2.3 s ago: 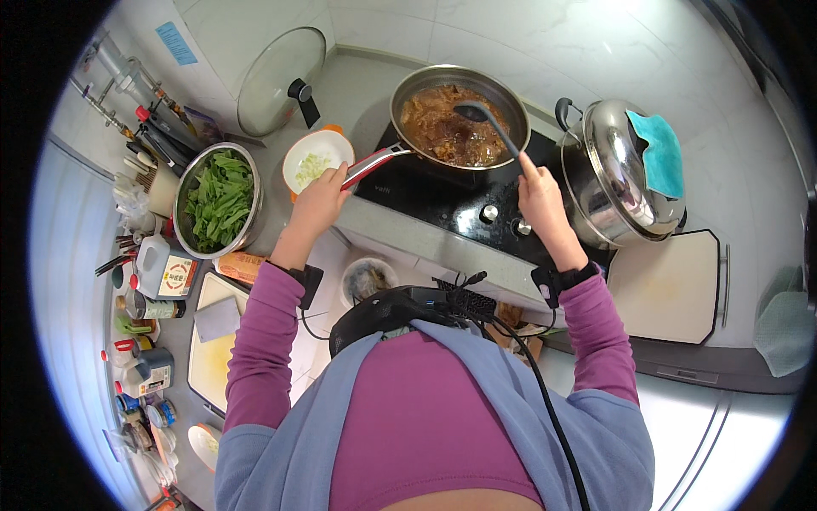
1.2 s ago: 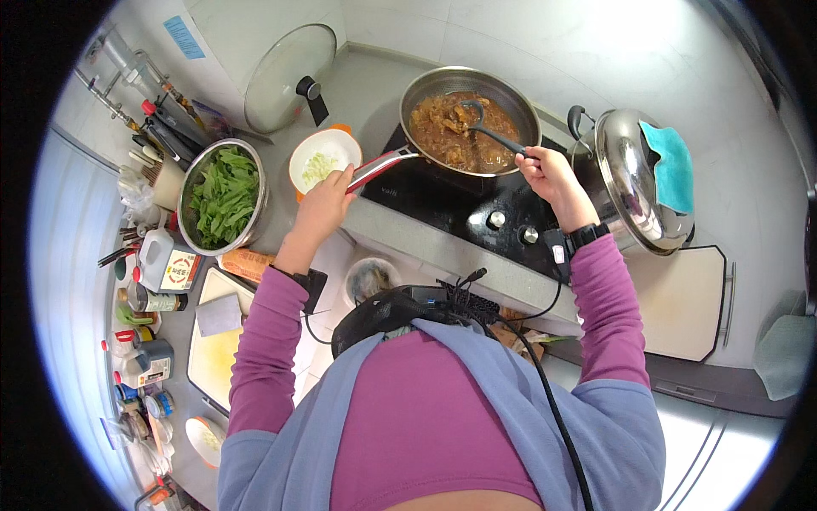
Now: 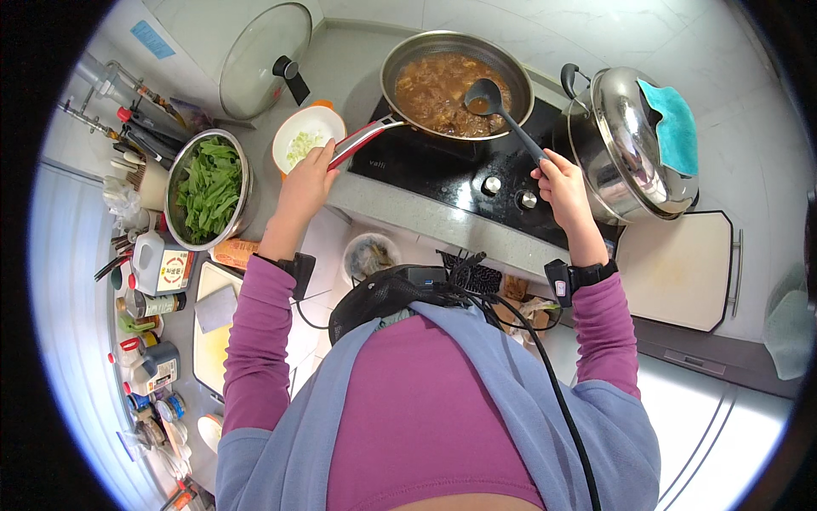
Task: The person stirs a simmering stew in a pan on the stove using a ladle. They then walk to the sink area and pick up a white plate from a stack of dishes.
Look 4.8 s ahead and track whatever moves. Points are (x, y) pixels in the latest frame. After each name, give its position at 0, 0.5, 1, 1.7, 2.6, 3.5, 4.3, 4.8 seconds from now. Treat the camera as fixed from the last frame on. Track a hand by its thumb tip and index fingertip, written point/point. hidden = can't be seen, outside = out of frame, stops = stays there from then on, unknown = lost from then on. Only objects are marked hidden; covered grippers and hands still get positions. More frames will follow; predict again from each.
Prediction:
dark gray ladle: (509, 121) (502, 141) (488, 104) (514, 134) (510, 141) (521, 130) (467, 120) (470, 94)
right hand: (541, 160)/(537, 149) (549, 184)/(542, 158) (517, 154)/(509, 131) (528, 188)/(534, 163) (519, 196)/(532, 169) (528, 176)/(542, 155) (490, 169)/(489, 143) (494, 136)/(491, 113)

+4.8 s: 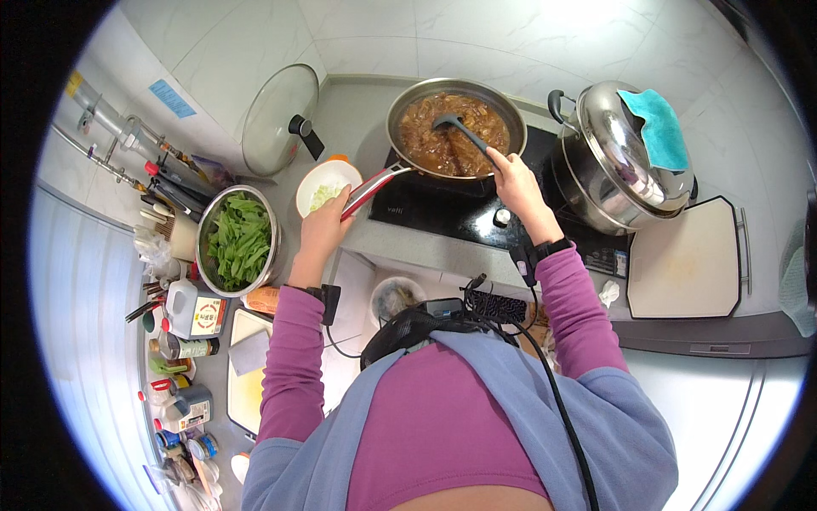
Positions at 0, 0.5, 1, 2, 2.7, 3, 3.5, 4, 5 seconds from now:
dark gray ladle: (470, 135) (499, 144) (474, 173) (444, 121) (498, 137) (491, 158) (493, 135) (497, 140) (486, 161)
right hand: (497, 171)/(491, 149) (521, 185)/(518, 163) (498, 219)/(496, 193) (492, 144)/(471, 128) (519, 176)/(518, 155) (507, 209)/(510, 183) (516, 182)/(520, 162) (515, 161)/(515, 161) (526, 180)/(523, 195)

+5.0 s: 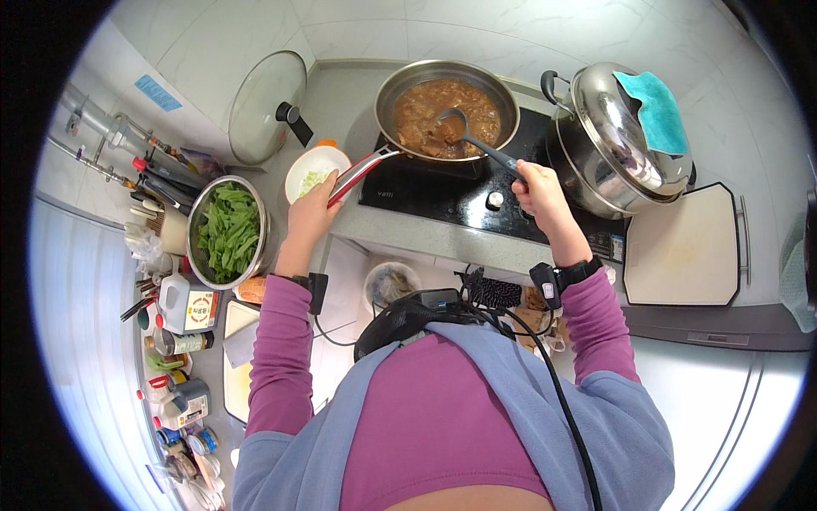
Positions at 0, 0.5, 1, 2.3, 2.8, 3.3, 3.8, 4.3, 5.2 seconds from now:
dark gray ladle: (477, 143) (498, 114) (474, 126) (474, 145) (488, 139) (492, 117) (471, 103) (439, 126) (454, 135)
right hand: (519, 162)/(516, 177) (517, 156)/(523, 148) (496, 151)/(497, 153) (522, 165)/(524, 177) (529, 173)/(522, 169) (528, 161)/(531, 150) (482, 129)/(491, 131) (473, 135)/(475, 146) (505, 144)/(505, 155)

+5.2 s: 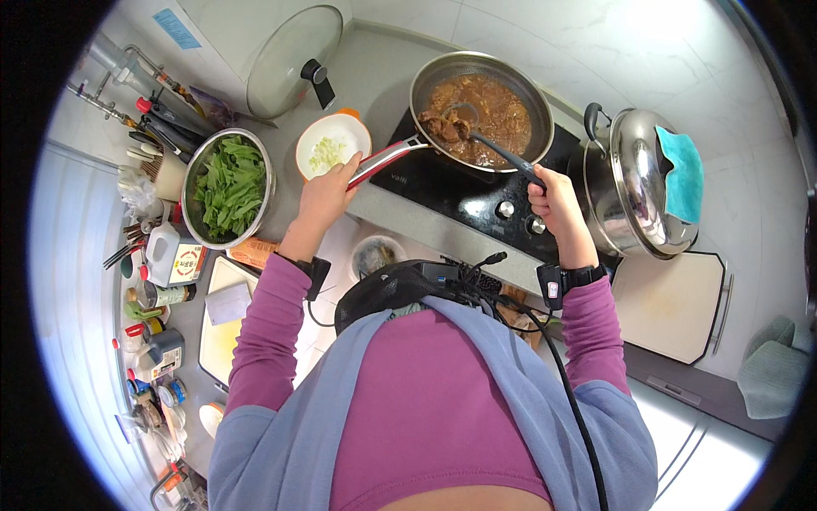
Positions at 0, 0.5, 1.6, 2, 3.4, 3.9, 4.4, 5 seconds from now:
dark gray ladle: (488, 143) (512, 123) (481, 141) (488, 138) (506, 162) (479, 120) (481, 145) (543, 116)
right hand: (536, 167)/(532, 177) (542, 172)/(545, 160) (516, 154)/(516, 162) (532, 171)/(520, 174) (551, 215)/(549, 186) (505, 167)/(509, 143) (522, 192)/(523, 177) (548, 164)/(561, 147)

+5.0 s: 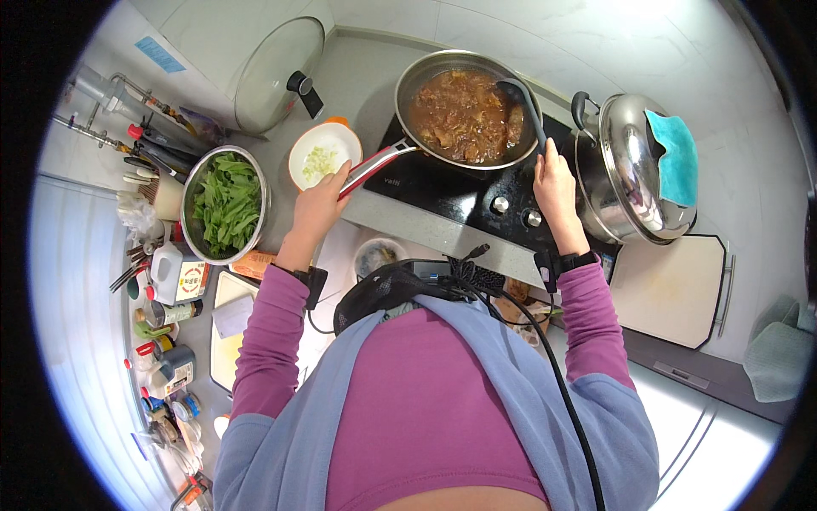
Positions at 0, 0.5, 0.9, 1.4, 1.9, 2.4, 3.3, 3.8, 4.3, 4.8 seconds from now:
dark gray ladle: (530, 109) (482, 149) (483, 143) (482, 142) (530, 128) (492, 158) (481, 147) (496, 162) (482, 160) (476, 166)
right hand: (538, 157)/(550, 139) (527, 176)/(523, 182) (528, 171)/(519, 177) (524, 178)/(515, 173) (537, 174)/(547, 162) (532, 185)/(526, 193) (517, 192)/(520, 182) (547, 207)/(547, 188) (507, 214)/(511, 189) (499, 226)/(499, 197)

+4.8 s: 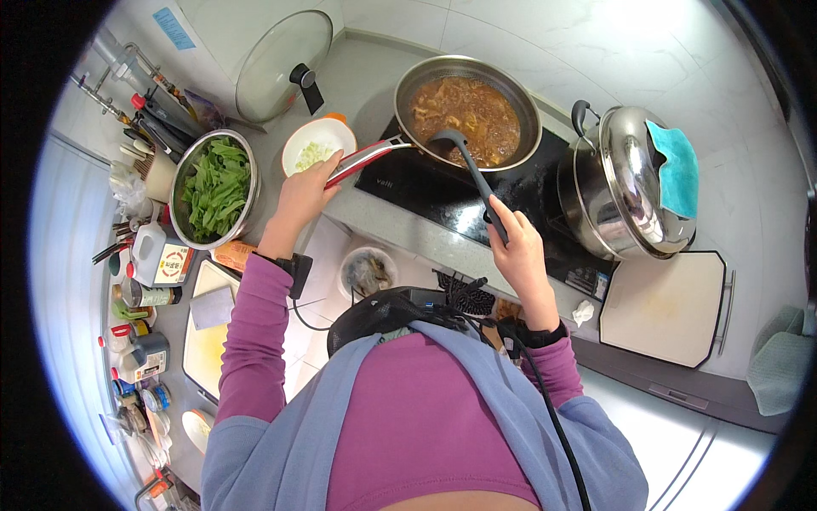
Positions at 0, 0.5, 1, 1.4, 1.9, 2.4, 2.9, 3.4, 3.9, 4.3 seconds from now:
dark gray ladle: (471, 166) (469, 166) (469, 166) (474, 168) (497, 168) stops
left hand: (336, 189)/(340, 151) (337, 186)/(341, 150) (338, 185)/(340, 152) (335, 194)/(328, 146) (277, 278)/(268, 251) (273, 343)/(265, 323) (283, 442)/(269, 431) (251, 475)/(231, 470) (238, 497)/(222, 490) (240, 506)/(223, 501)
right hand: (492, 229)/(494, 198) (485, 228)/(489, 198) (487, 225)/(488, 196) (491, 228)/(500, 197) (491, 267)/(504, 248) (448, 292)/(460, 293) (384, 314)/(390, 308) (336, 350)/(339, 347) (293, 433)/(298, 429) (257, 448)/(260, 442)

